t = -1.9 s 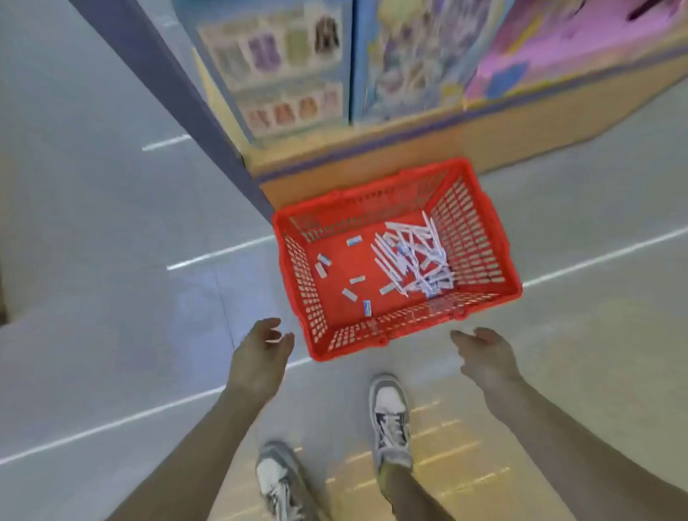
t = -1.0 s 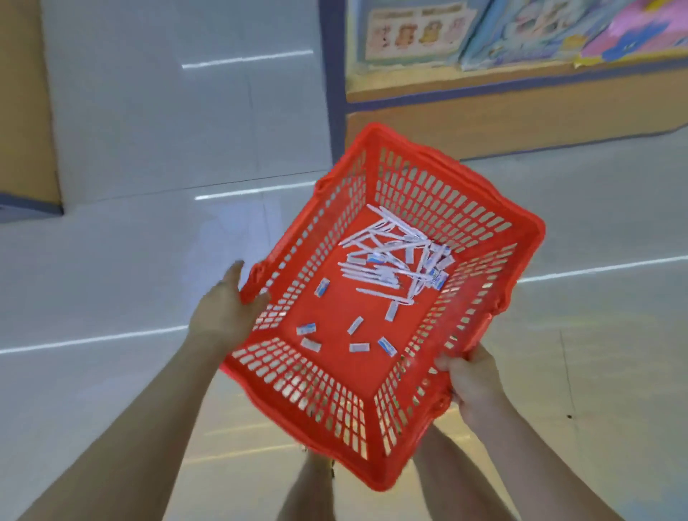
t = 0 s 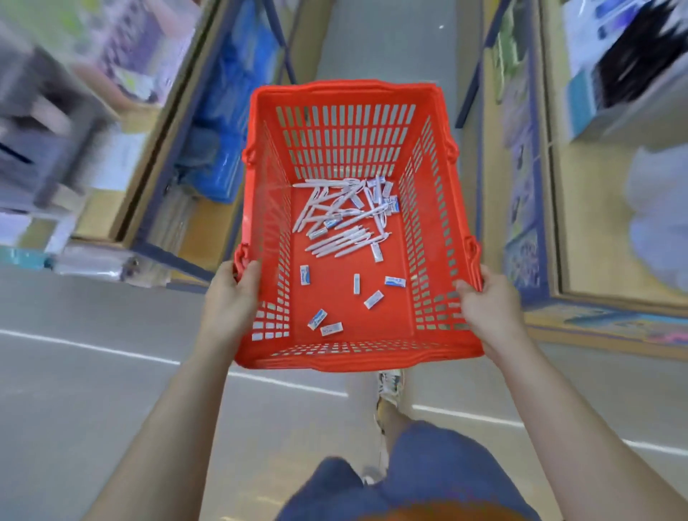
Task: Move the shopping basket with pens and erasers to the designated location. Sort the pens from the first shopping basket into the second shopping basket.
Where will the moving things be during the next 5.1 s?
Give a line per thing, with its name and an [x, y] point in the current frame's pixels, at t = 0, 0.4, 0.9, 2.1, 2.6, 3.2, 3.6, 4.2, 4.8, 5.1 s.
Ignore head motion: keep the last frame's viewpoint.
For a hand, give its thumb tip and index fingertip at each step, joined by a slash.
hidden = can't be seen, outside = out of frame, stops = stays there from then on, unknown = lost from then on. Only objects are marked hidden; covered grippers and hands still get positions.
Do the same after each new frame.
red shopping basket: [355, 231] [365, 77] outside outside outside outside outside outside outside outside
left hand: [258, 257]/[259, 269] [265, 70]/[272, 97] outside outside outside outside outside outside outside outside
right hand: [459, 284]/[452, 266] [463, 75]/[451, 106] outside outside outside outside outside outside outside outside

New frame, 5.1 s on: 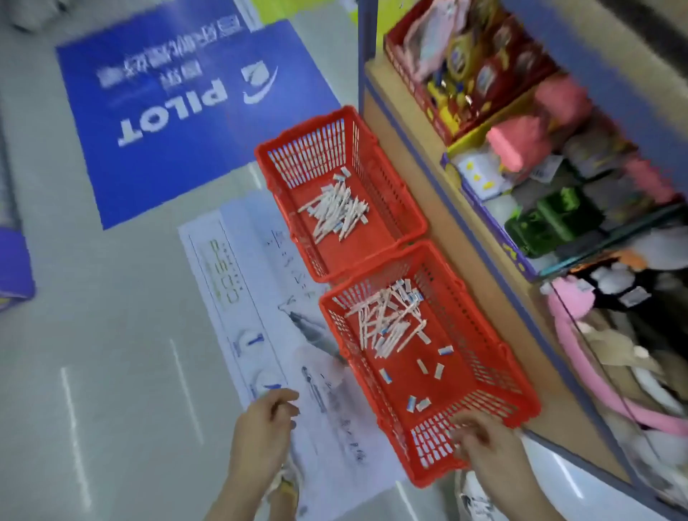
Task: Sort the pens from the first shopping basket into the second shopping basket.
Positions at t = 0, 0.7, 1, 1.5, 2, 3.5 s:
few white pens: hidden hidden hidden [335, 202] [333, 190] [393, 253]
bunch of white pens: hidden hidden hidden [354, 215] [352, 214] [412, 307]
left hand: [281, 412]/[302, 402] [237, 189]/[255, 193] [292, 172]/[296, 178] [328, 200]/[328, 201] [330, 189]/[329, 189] [395, 267]/[395, 267]
right hand: [461, 442]/[449, 429] [335, 230]/[338, 216] [347, 216]/[350, 205] [352, 222]/[360, 221] [356, 220]/[350, 221] [404, 308]/[402, 303]

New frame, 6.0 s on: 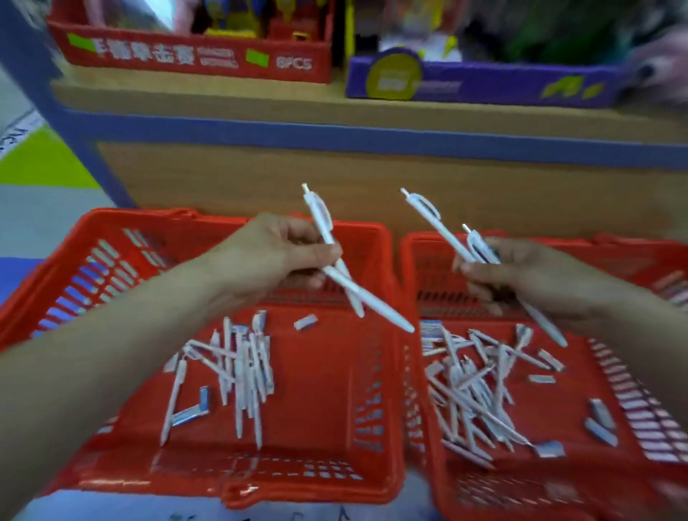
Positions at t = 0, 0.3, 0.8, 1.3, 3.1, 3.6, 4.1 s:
pair of white pens: [342, 269] [483, 342] hidden hidden hidden hidden hidden
pair of white pens: [484, 258] [558, 363] hidden hidden hidden hidden hidden
left hand: [344, 253]/[342, 257] [485, 340]/[480, 331] [266, 284]/[284, 284] [239, 352]/[226, 342] [483, 334]/[494, 329] [237, 344]/[240, 352] [222, 347]/[214, 340]
right hand: [449, 271]/[454, 279] [549, 359]/[550, 369] [382, 254]/[368, 255] [270, 364]/[281, 359] [544, 354]/[525, 338] [358, 310]/[347, 306] [253, 407]/[262, 402]

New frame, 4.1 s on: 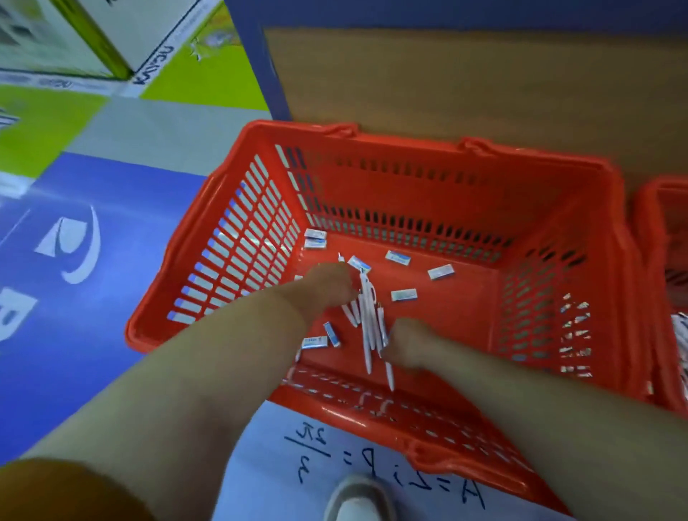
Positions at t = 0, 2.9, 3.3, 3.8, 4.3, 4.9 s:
white pen: [301, 331] [301, 331] [292, 328] [306, 322] [377, 247] outside
small bunch of white pens: [369, 322] [369, 322] [343, 326] [346, 321] [424, 234] outside
left hand: [357, 282]/[346, 273] [304, 290]/[300, 277] [301, 300]/[301, 259] [318, 306]/[330, 282] [384, 214]/[368, 195] outside
right hand: [385, 350]/[390, 345] [358, 329]/[367, 319] [351, 347]/[358, 326] [360, 337]/[362, 313] [416, 239]/[415, 251] outside

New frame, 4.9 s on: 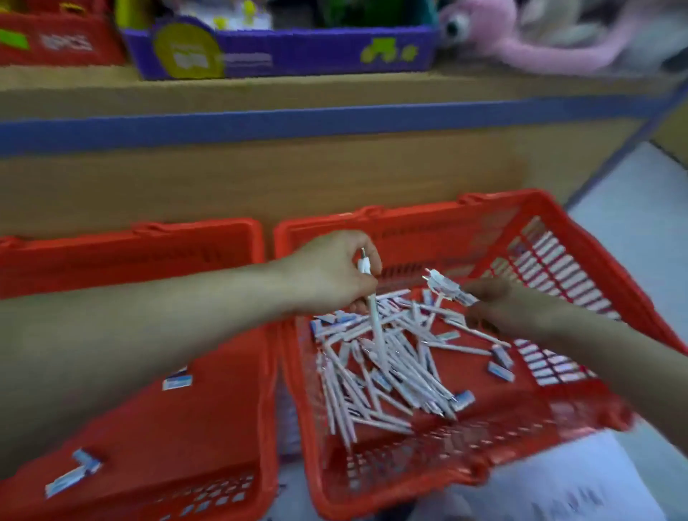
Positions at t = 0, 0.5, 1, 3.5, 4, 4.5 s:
left hand: [366, 285]/[376, 274] [377, 320]/[374, 306] [387, 360]/[389, 342] [310, 256]/[327, 259] unknown
right hand: [472, 320]/[459, 319] [470, 327]/[461, 320] [446, 337]/[438, 325] [401, 264]/[393, 257] [445, 305]/[419, 284] [434, 299]/[438, 306]

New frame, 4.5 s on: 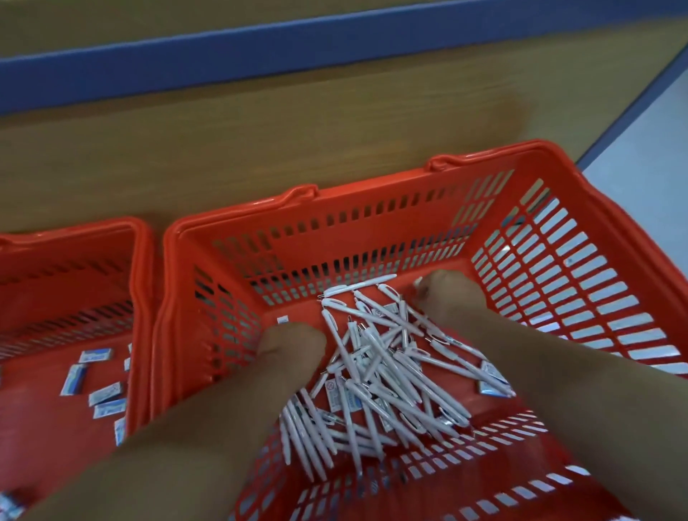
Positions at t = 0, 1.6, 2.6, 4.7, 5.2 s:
left hand: [309, 350]/[306, 347] outside [332, 382]/[341, 343] outside/[11, 330] [156, 271]/[194, 275]
right hand: [414, 290]/[421, 297] [127, 284]/[81, 284] [391, 333]/[391, 302] unknown

